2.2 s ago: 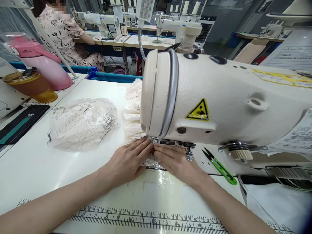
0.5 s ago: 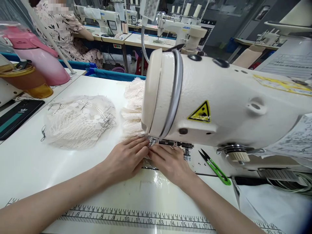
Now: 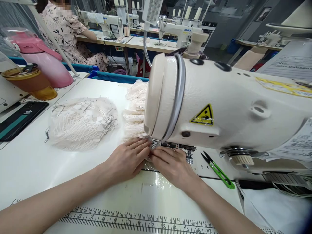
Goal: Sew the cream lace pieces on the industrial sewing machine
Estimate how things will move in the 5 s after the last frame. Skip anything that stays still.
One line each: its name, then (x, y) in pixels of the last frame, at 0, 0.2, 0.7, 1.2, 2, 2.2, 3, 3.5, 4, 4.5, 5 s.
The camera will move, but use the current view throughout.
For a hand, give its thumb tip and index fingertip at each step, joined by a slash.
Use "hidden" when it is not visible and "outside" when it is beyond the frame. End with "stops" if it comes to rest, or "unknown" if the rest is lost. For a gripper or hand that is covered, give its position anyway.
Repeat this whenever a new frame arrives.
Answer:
left hand: (143, 157)/(152, 151) (143, 157)/(152, 150) (147, 159)/(154, 147) (149, 159)/(156, 147) (147, 157)/(153, 150) (147, 155)/(151, 151) (147, 155)/(153, 147) (147, 156)/(153, 147) (149, 158)/(155, 148) (149, 156)/(157, 147) (150, 158)/(156, 149)
right hand: (156, 157)/(153, 158) (157, 156)/(153, 158) (158, 157)/(154, 155) (164, 154)/(158, 149) (162, 154)/(154, 151) (159, 155)/(153, 152) (159, 155)/(152, 155) (158, 155)/(153, 156) (161, 153)/(154, 152) (162, 151)/(156, 145) (160, 154)/(156, 147)

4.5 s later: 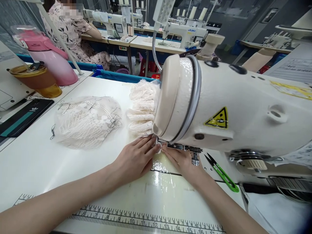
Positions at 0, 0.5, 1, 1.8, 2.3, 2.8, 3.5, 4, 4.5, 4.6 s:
cream lace piece: (88, 122) (88, 122) (88, 122) (88, 122) (88, 122) (88, 122) (144, 160) (144, 163) stops
left hand: (153, 157)/(162, 147) (154, 158)/(160, 150) (154, 157)/(158, 147) (154, 155)/(158, 144) (154, 145)/(152, 142) (145, 120)/(152, 115) (142, 183)/(151, 178) (157, 169)/(159, 159) (158, 160)/(160, 148) (158, 161)/(160, 148)
right hand: (166, 151)/(160, 145) (164, 154)/(160, 147) (161, 158)/(158, 149) (163, 155)/(161, 148) (169, 150)/(166, 147) (174, 151)/(166, 148) (169, 151)/(163, 147) (166, 158)/(157, 156) (172, 155)/(162, 151) (173, 154)/(163, 150)

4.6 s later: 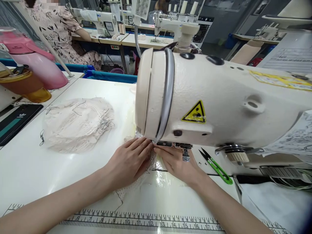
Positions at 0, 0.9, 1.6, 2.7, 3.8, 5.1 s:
cream lace piece: (138, 162) (136, 159) (140, 153) (144, 149) (147, 149) (145, 146)
left hand: (151, 159)/(154, 146) (150, 157)/(153, 145) (118, 173)/(127, 168) (140, 161)/(152, 149) (144, 159)/(154, 147) (144, 161)/(149, 145)
right hand: (166, 151)/(156, 148) (165, 151)/(155, 147) (155, 163)/(150, 161) unknown

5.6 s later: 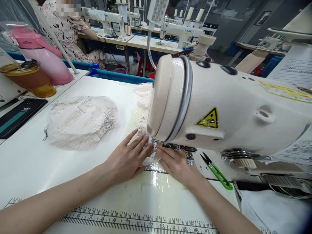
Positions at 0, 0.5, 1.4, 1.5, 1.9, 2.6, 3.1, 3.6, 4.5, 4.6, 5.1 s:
cream lace piece: (149, 145) (149, 143) (146, 142) (145, 142) (145, 144) (144, 144) (143, 145) (143, 144) (148, 146) (148, 146) (143, 139)
left hand: (149, 162)/(152, 147) (147, 160)/(151, 146) (143, 156)/(149, 154) (143, 156)/(146, 157) (145, 157)/(138, 163) (145, 164)/(151, 153) (140, 163)/(155, 149) (140, 163)/(154, 149) (148, 166)/(156, 148) (148, 167)/(158, 148) (148, 159)/(151, 156)
right hand: (161, 157)/(156, 153) (164, 154)/(154, 146) (158, 155)/(153, 153) (157, 156)/(153, 157) (153, 166)/(151, 171) (151, 168)/(147, 170) (152, 167)/(147, 170) (154, 165)/(149, 168) (160, 159)/(157, 158) (161, 156)/(159, 155) (158, 160)/(152, 160)

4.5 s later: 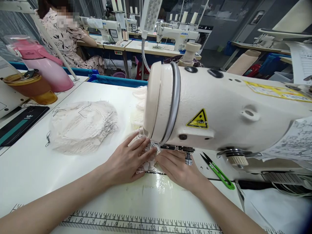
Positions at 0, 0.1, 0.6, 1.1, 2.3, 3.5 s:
cream lace piece: (147, 148) (147, 148) (143, 141) (144, 139) (143, 132) (140, 131)
left hand: (148, 168)/(156, 149) (148, 168)/(158, 149) (148, 161)/(151, 157) (146, 157)/(150, 153) (148, 159)/(155, 149) (149, 155)/(153, 145)
right hand: (160, 161)/(156, 159) (161, 158)/(159, 157) (158, 162)/(152, 162) (158, 159)/(152, 159) (164, 151)/(155, 150) (158, 157)/(154, 150)

